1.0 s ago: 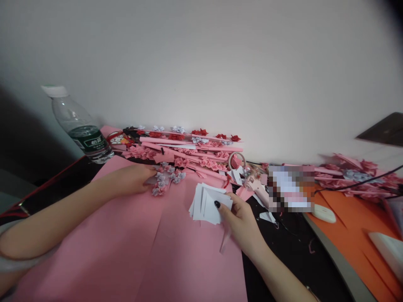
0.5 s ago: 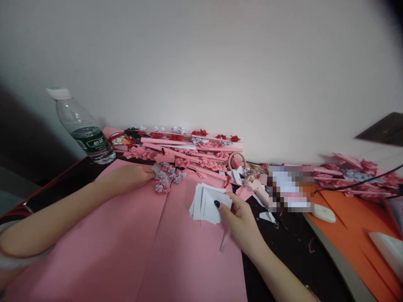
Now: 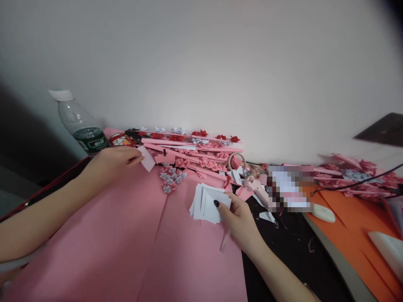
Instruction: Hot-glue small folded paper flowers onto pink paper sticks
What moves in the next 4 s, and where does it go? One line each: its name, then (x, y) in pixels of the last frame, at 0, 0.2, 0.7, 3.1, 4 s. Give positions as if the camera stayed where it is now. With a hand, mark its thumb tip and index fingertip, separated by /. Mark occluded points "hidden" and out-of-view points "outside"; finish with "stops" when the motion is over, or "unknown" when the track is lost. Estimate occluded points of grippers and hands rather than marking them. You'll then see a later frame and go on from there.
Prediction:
stack of white paper squares: (209, 204) (210, 203) (209, 204) (202, 213) (191, 222)
single white paper square: (147, 159) (144, 154) (184, 196) hidden hidden
left hand: (141, 156)/(141, 159) (137, 151)/(135, 139) (185, 195)/(185, 190) (208, 218)/(212, 219) (195, 218)/(190, 234)
right hand: (217, 202)/(214, 202) (218, 199)/(215, 197) (217, 200)/(214, 197) (206, 203)/(205, 202) (180, 170)/(184, 174)

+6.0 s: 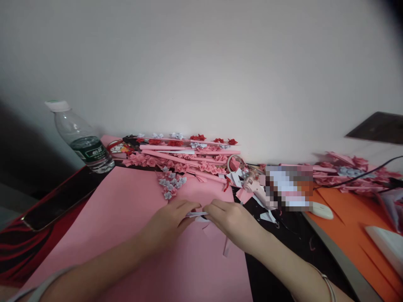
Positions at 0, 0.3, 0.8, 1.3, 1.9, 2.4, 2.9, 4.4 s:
stack of white paper squares: (198, 216) (199, 216) (200, 214) (202, 213) (213, 210) (213, 212) (217, 212) (218, 212)
left hand: (195, 215)/(201, 212) (185, 221)/(192, 222) (185, 217)/(202, 199) (197, 213)/(198, 212) (157, 182)/(167, 176) (150, 178)/(173, 173) unknown
right hand: (210, 216)/(206, 217) (211, 216)/(202, 213) (210, 215)/(201, 202) (208, 213)/(210, 215) (217, 207)/(215, 206) (219, 210)/(216, 210) (222, 210)/(221, 214) (225, 208)/(224, 216)

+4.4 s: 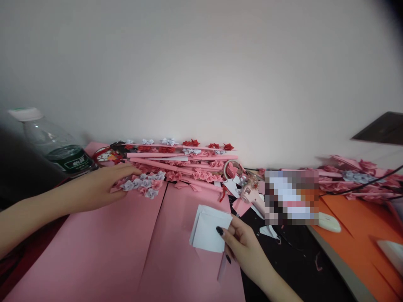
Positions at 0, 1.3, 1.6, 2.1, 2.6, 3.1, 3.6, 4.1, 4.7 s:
stack of white paper squares: (210, 229) (201, 293) (199, 291) (199, 288) (199, 288) (199, 290) (199, 288) (204, 238) (266, 244)
bunch of white and pink paper flowers: hidden (126, 177) (112, 176) (103, 161) (177, 171) (213, 174) stops
right hand: (219, 226)/(218, 233) (214, 301)/(208, 297) outside/(211, 290) (215, 301)/(202, 282) (214, 293)/(199, 280) (213, 295)/(200, 282) (213, 293)/(200, 279) (210, 235)/(207, 233) (268, 241)/(271, 244)

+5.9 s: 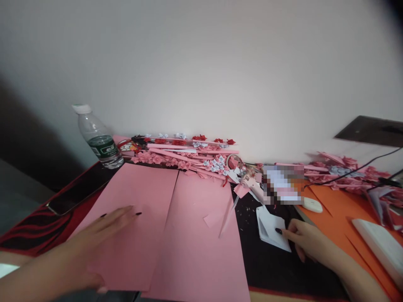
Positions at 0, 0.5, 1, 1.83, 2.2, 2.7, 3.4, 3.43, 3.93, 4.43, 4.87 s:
large pink paper sheet: hidden hidden hidden (169, 247) (171, 222) (175, 216) (181, 206) (181, 206) (181, 205) (184, 203) (183, 209)
right hand: (279, 228)/(293, 238) (290, 225)/(300, 240) (194, 222)/(189, 228) (213, 227)/(204, 217) (208, 211)/(207, 202) unknown

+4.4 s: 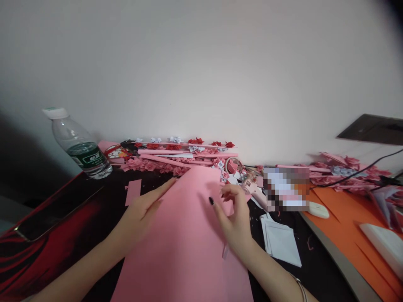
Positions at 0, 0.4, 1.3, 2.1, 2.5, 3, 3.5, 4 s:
large pink paper sheet: (178, 235) (178, 243) (177, 249) (179, 239) (178, 240) (178, 243) stops
left hand: (167, 195)/(174, 178) (171, 211)/(187, 190) (178, 198)/(188, 187) (187, 204)/(183, 211) (184, 203)/(179, 209) (188, 202)/(187, 213) (189, 203)/(190, 213) (188, 202)/(194, 206)
right hand: (212, 201)/(218, 193) (188, 210)/(200, 207) (183, 208)/(187, 212) (207, 188)/(189, 208) (207, 190)/(188, 207) (187, 208)/(196, 211) (188, 212)/(196, 210) (190, 208)/(194, 210)

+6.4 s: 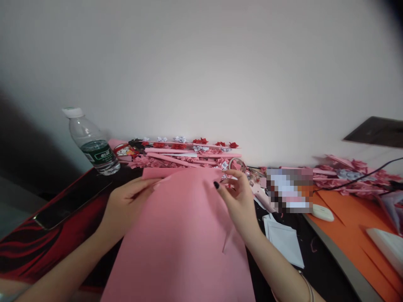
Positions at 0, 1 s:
large pink paper sheet: (176, 233) (183, 226)
large pink paper sheet: (154, 174) (102, 225)
left hand: (158, 188)/(162, 185) (129, 168)/(127, 166)
right hand: (215, 185)/(222, 175) (226, 186)/(225, 187)

